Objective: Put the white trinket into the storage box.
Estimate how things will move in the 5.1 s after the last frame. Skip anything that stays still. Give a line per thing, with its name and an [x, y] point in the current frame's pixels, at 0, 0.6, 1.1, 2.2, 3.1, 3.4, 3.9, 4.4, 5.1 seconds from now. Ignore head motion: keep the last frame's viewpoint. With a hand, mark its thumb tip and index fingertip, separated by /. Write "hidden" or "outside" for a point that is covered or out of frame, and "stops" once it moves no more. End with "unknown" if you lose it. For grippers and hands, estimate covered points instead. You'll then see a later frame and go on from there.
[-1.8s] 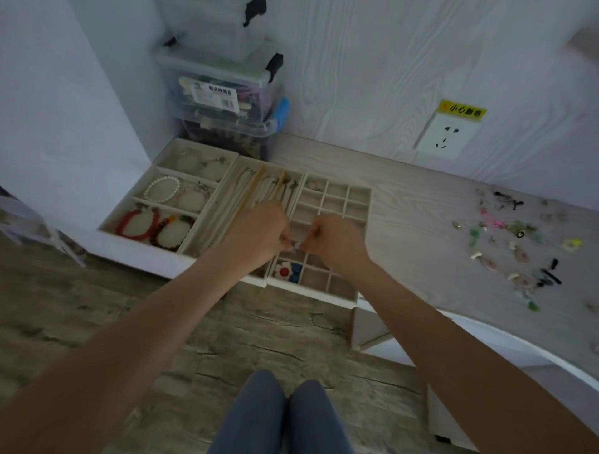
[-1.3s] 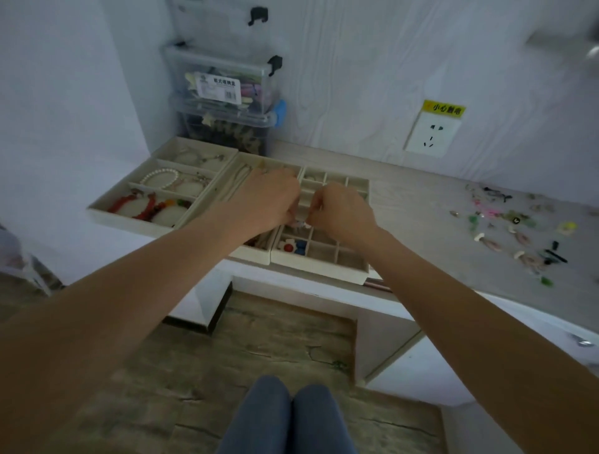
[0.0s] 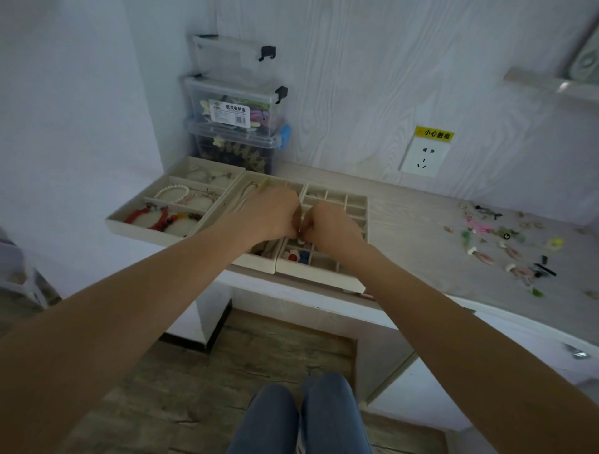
pink ring trinket with cream top: hidden hidden hidden hidden hidden [342, 232] [344, 233] [341, 231] [331, 228]
left hand: [300, 228]/[295, 229] [298, 227]/[300, 227] [301, 232]/[292, 232] [306, 229]/[298, 218] [302, 227]/[298, 225] [300, 226]/[297, 223] [310, 215]/[312, 212] [331, 227]/[337, 219] [327, 230]/[330, 221]
right hand: [302, 234]/[300, 229] [317, 226]/[313, 228] [303, 234]/[305, 231] [303, 237]/[308, 231] [312, 224]/[311, 226] [323, 223]/[321, 229] [332, 224]/[322, 219] [325, 219]/[326, 209] [336, 237]/[333, 227]

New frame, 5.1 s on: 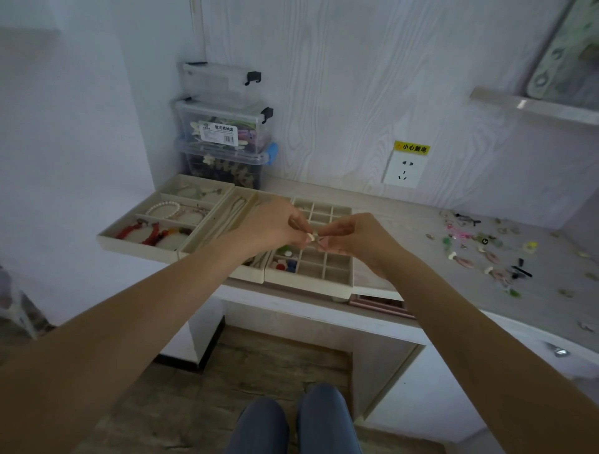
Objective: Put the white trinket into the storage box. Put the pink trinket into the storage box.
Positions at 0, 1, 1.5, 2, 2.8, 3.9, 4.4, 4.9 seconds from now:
pink ring trinket with cream top: [315, 238] [309, 252] hidden hidden hidden hidden [311, 258] [311, 258]
pink ring trinket with cream top: [460, 260] [460, 260] [460, 260] [460, 260] [460, 260] [460, 260] [456, 258] [456, 248]
left hand: [312, 240]/[315, 231] [307, 244]/[309, 242] [309, 242]/[304, 247] [310, 240]/[312, 233] [314, 246]/[315, 241] [370, 236]/[375, 234] [442, 248]/[439, 242] [453, 244]/[450, 242]
right hand: [321, 246]/[317, 236] [307, 251]/[326, 263] [318, 251]/[328, 262] [319, 249]/[331, 262] [319, 249]/[325, 263] [412, 244]/[396, 235] [468, 255]/[465, 251] [454, 247]/[461, 245]

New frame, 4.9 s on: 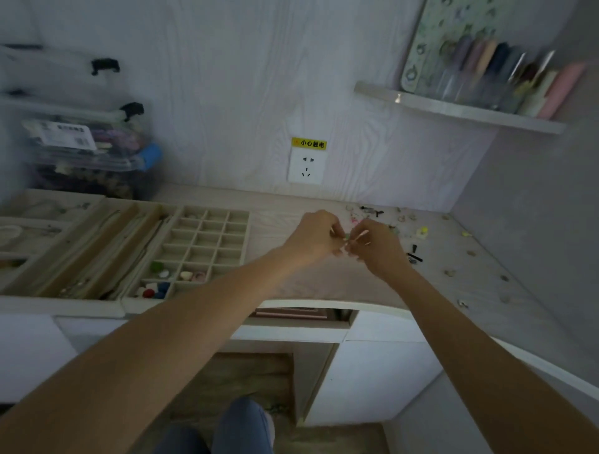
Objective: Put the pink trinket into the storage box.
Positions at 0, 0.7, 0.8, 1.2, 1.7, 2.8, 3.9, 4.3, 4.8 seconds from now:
pink ring trinket with cream top: [347, 245] [166, 268] [166, 264] [190, 258] [194, 266] [190, 271] stops
left hand: [343, 241]/[341, 240] [161, 271]/[170, 255] [164, 266]/[166, 254] [185, 259]/[186, 257] [188, 262]/[190, 258] [183, 276]/[184, 270] [183, 263]/[191, 262] [183, 252]/[185, 258] [178, 267]/[176, 265]
right hand: [347, 244]/[352, 241] [180, 265]/[183, 254] [178, 262]/[180, 256] [201, 260]/[197, 253] [203, 266]/[206, 257] [200, 268]/[199, 268] [190, 275]/[201, 269] [195, 271]/[197, 267] [193, 267]/[188, 266]

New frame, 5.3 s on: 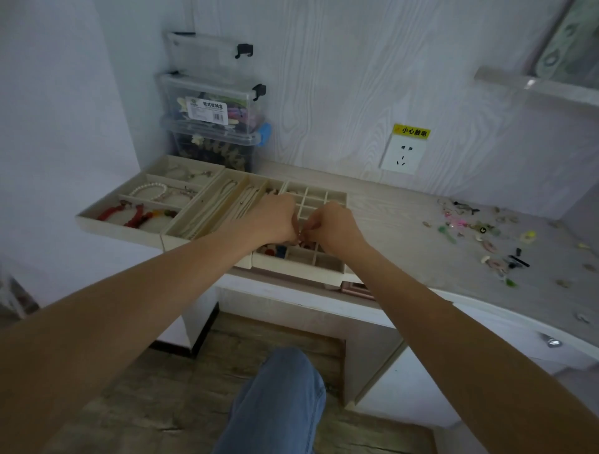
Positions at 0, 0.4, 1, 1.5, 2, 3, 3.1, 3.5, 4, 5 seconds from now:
pink ring trinket with cream top: [486, 244] [486, 244] [486, 244] [479, 228] [470, 210] [333, 224] [327, 226] [302, 242] [301, 247] [304, 254]
pink ring trinket with cream top: [492, 263] [492, 263] [492, 263] [497, 259] [504, 215] hidden hidden hidden hidden hidden
left hand: [294, 238]/[293, 233] [319, 221]/[320, 224] [463, 242]/[486, 231] [480, 240]/[483, 241] [462, 204]/[471, 204] [332, 222]/[336, 224] [323, 220]/[327, 217] [299, 236]/[303, 232] [304, 252]/[300, 243] [300, 251]/[294, 250]
right hand: [305, 232]/[303, 234] [379, 216]/[366, 213] [504, 263]/[506, 255] [498, 258]/[503, 259] [507, 213]/[516, 215] [347, 228]/[333, 221] [336, 226]/[325, 227] [307, 237]/[307, 240] [298, 252]/[311, 258] [310, 249]/[319, 265]

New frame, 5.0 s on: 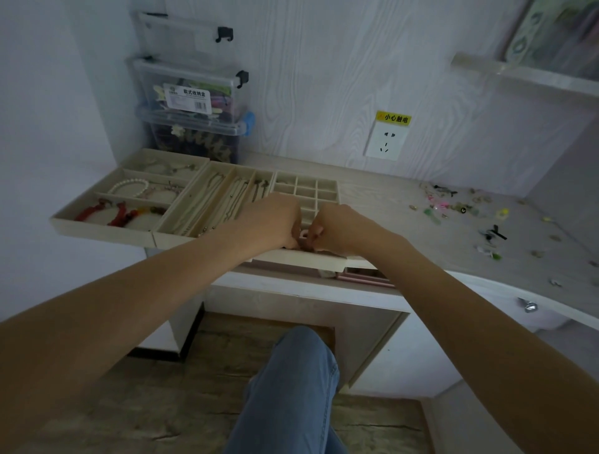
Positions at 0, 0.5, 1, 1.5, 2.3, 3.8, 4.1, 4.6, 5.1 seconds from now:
left hand: [300, 240]/[293, 240] [300, 236]/[294, 236] [291, 224]/[296, 230] [293, 221]/[295, 228] [299, 229]/[299, 233] [313, 217]/[320, 212] [319, 220]/[323, 220] [307, 230]/[308, 226] [308, 243]/[308, 237]
right hand: [310, 238]/[319, 253] [311, 239]/[318, 250] [312, 238]/[315, 247] [316, 237]/[329, 243] [311, 238]/[321, 251] [313, 227]/[306, 213] [299, 240]/[300, 215] [312, 222]/[315, 215] [308, 229]/[316, 225]

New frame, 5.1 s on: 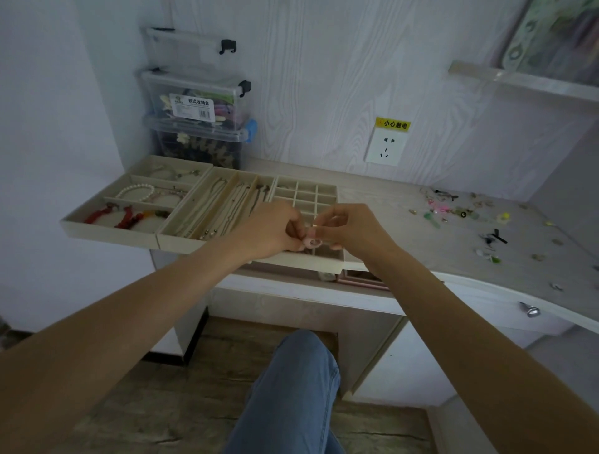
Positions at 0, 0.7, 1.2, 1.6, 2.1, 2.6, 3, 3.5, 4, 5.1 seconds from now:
pink ring trinket with cream top: [312, 240] [310, 225] [308, 221] [305, 226] [300, 232] [300, 240] [299, 244] [299, 247] [301, 248] [296, 249]
left hand: [306, 245]/[306, 239] [301, 215]/[303, 212] [311, 229]/[316, 213] [305, 234]/[306, 222] [299, 235]/[301, 223] [293, 241]/[298, 229] [299, 248]/[302, 244] [299, 245]/[297, 240] [299, 248]/[291, 240] [292, 246]/[288, 234]
right hand: [306, 232]/[314, 228] [306, 215]/[312, 224] [304, 215]/[299, 223] [303, 221]/[306, 230] [303, 230]/[307, 231] [300, 235]/[303, 233] [303, 240]/[304, 244] [305, 240]/[305, 246] [304, 245]/[307, 245] [293, 248]/[306, 245]

